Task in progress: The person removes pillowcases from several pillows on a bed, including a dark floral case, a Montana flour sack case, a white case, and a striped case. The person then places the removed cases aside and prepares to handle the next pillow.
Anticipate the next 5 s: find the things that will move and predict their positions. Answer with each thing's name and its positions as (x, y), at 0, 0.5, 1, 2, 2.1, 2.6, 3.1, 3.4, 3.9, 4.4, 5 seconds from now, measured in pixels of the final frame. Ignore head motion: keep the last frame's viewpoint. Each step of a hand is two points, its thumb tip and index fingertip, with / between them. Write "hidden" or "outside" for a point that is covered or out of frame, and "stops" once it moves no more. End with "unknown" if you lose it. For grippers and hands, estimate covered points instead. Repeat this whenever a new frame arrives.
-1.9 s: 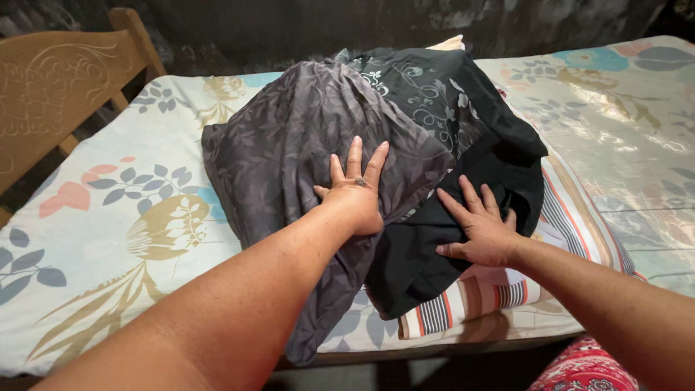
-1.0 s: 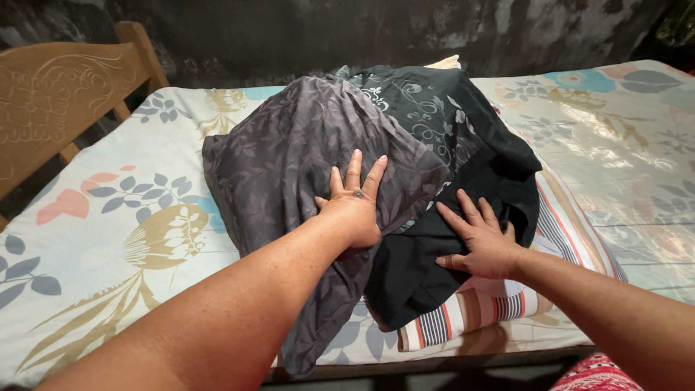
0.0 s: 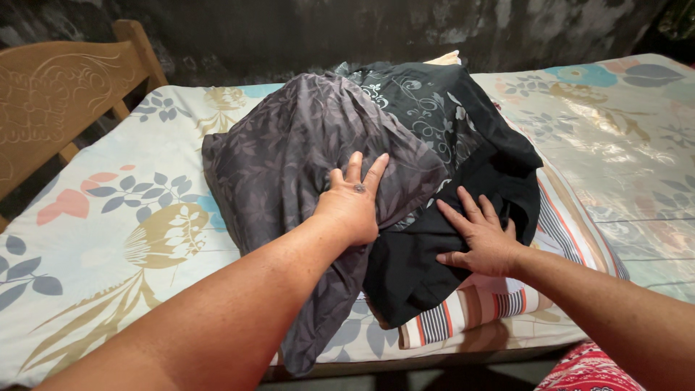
gray-purple leaf-print pillowcase: (309, 180) (308, 180) (305, 177) (382, 209) (378, 209) (460, 202) (449, 213) (449, 208) (440, 220) (447, 220) (454, 214)
beige pillow with pink hearts: hidden hidden hidden hidden hidden hidden hidden hidden (284, 258) (308, 254) (327, 298)
left hand: (366, 226)/(382, 152) (362, 212)/(376, 156) (361, 210)/(373, 164) (311, 243)/(290, 235) (310, 244)/(302, 248) (395, 249)/(387, 254) (290, 254)/(298, 252) (252, 203)/(296, 205) (417, 238)/(413, 216) (354, 233)/(343, 224) (363, 169)/(392, 162)
right hand: (439, 264)/(439, 205) (446, 260)/(440, 206) (389, 168)/(397, 141) (503, 184)/(542, 166) (486, 223)/(499, 220) (598, 63)/(622, 51) (595, 135)/(615, 131) (592, 138)/(621, 117) (423, 190)/(412, 171) (411, 178)/(408, 190) (441, 81)/(432, 93)

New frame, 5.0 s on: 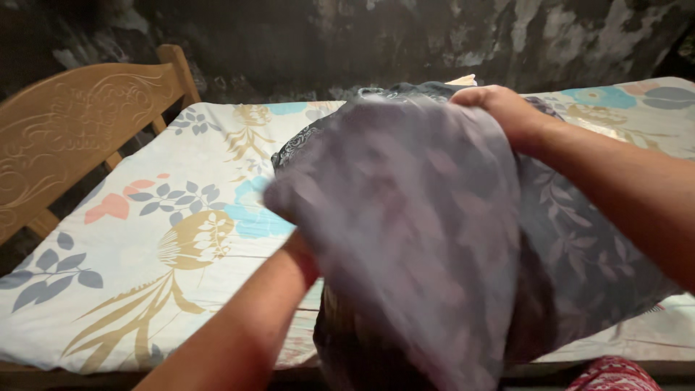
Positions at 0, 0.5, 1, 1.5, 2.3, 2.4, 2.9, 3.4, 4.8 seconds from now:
gray-purple leaf-print pillowcase: (467, 228) (485, 228) (496, 243) (499, 243) (507, 225) (510, 220) (510, 218) (515, 222) (539, 213)
beige pillow with pink hearts: (342, 310) (324, 243) (352, 221) (364, 177) (357, 157) (358, 156) (362, 146) (377, 145) (393, 188)
left hand: (379, 183)/(406, 177) (341, 153)/(350, 140) (392, 138)/(411, 89) (346, 162)/(333, 150) (366, 211)/(389, 225) (362, 202)/(382, 219) (360, 173)/(344, 179) (375, 182)/(388, 172) (426, 300)/(441, 259)
right hand: (454, 100)/(445, 111) (583, 122)/(576, 122) (448, 104)/(446, 103) (554, 105)/(555, 107) (409, 314)/(413, 237) (418, 289)/(423, 247) (446, 296)/(449, 279) (437, 304)/(427, 271) (513, 316)/(514, 308)

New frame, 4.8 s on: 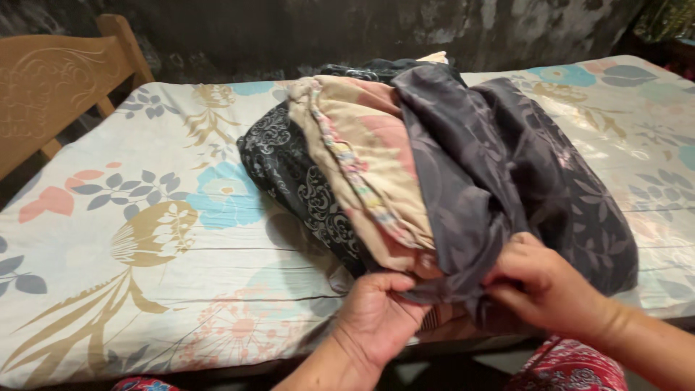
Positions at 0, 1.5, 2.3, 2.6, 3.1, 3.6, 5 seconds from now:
gray-purple leaf-print pillowcase: (510, 190) (495, 193) (495, 180) (455, 224) (437, 232) (442, 216) (450, 177)
beige pillow with pink hearts: (367, 168) (336, 169) (279, 158) (261, 226) (257, 269) (242, 243) (223, 187)
left hand: (402, 280)/(416, 239) (284, 184)/(273, 181) (252, 111)/(227, 111) (254, 201)/(236, 195) (313, 195)/(304, 146) (242, 138)/(249, 127) (147, 149)/(148, 158)
right hand: (486, 291)/(486, 283) (560, 203)/(553, 200) (655, 131)/(680, 118) (603, 173)/(634, 145) (484, 131)/(489, 117) (561, 54)/(562, 59) (566, 167)/(561, 162)

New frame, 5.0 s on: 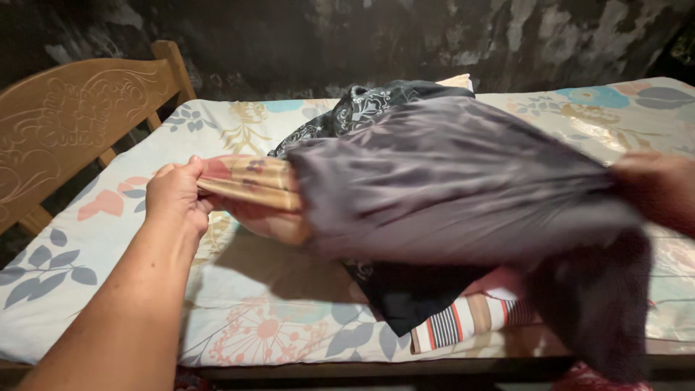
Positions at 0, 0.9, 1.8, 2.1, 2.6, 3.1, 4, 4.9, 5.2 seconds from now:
gray-purple leaf-print pillowcase: (478, 195) (456, 252) (484, 273) (492, 277) (488, 284) (527, 271) (518, 272) (537, 269) (636, 200)
beige pillow with pink hearts: (258, 195) (298, 284) (330, 272) (334, 263) (341, 265) (370, 214) (375, 206) (423, 195) (476, 174)
left hand: (196, 158)/(196, 166) (347, 158)/(352, 155) (382, 187)/(365, 171) (356, 193)/(346, 191) (392, 166)/(385, 152) (362, 143)/(326, 121) (265, 287)/(268, 257) (339, 195)/(348, 169) (358, 143)/(377, 143)
right hand: (602, 190)/(596, 184) (444, 169)/(442, 141) (460, 163)/(450, 159) (498, 181)/(488, 178) (451, 188)/(455, 161) (516, 181)/(512, 168) (515, 170)/(509, 165) (542, 141)/(519, 144) (611, 57)/(588, 64)

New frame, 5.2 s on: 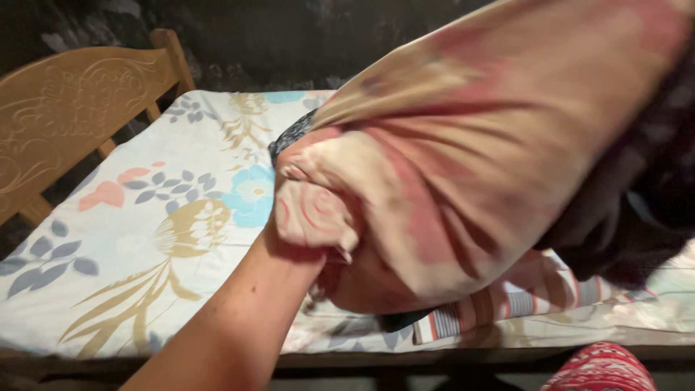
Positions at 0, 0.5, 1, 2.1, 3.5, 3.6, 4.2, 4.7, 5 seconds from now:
gray-purple leaf-print pillowcase: (635, 190) (504, 221) (511, 230) (438, 174) (642, 224) stops
beige pillow with pink hearts: (478, 163) (319, 214) (317, 226) (315, 229) (311, 224) (308, 229) (279, 232) (177, 241) (177, 251)
left hand: (358, 134)/(377, 134) (252, 242)/(260, 236) (309, 243)/(256, 219) (403, 146)/(408, 147) (255, 241)/(217, 243) (246, 240)/(213, 252) (212, 157)/(222, 155) (266, 276)/(242, 236) (248, 257)/(241, 227)
right hand: (611, 46)/(588, 54) (484, 177)/(484, 161) (464, 230)/(455, 210) (476, 173)/(462, 143) (604, 174)/(591, 164) (517, 201)/(502, 197) (336, 232)/(352, 187) (379, 226)/(362, 194) (444, 267)/(421, 204)

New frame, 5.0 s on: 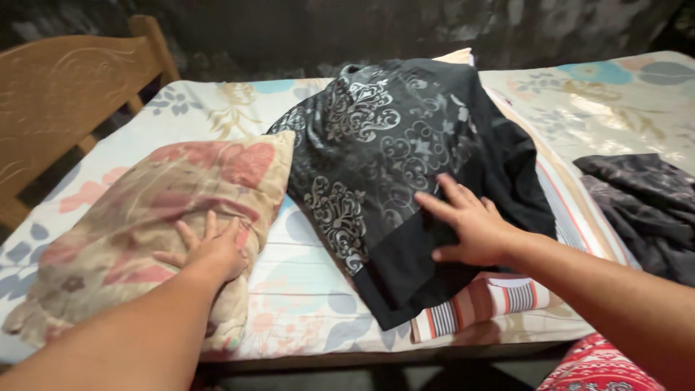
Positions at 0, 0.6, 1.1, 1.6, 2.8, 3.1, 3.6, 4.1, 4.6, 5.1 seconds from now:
black pillowcase with silver scrolls: (413, 179) (402, 180) (402, 162) (404, 162) (360, 208) (369, 209) (372, 203) (360, 204) (344, 208) (327, 168)
white Imperial flour-sack pillow: hidden hidden (404, 219) (401, 225) (440, 228) (455, 227) (443, 217) (437, 214) (428, 214) (437, 214)
left hand: (243, 252)/(235, 221) (379, 231)/(369, 219) (330, 178)/(335, 182) (397, 191)/(384, 179) (391, 132)/(393, 127) (413, 150)/(415, 102) (428, 110)/(447, 94) (393, 119)/(419, 96) (376, 120)/(382, 117) (373, 259)/(330, 230)
right hand: (441, 258)/(418, 195) (428, 260)/(421, 264) (439, 203)/(442, 179) (392, 187)/(397, 203) (470, 137)/(474, 112) (475, 141)/(482, 128) (482, 81)/(477, 67) (446, 129)/(463, 129) (449, 158)/(479, 174) (476, 232)/(471, 234)

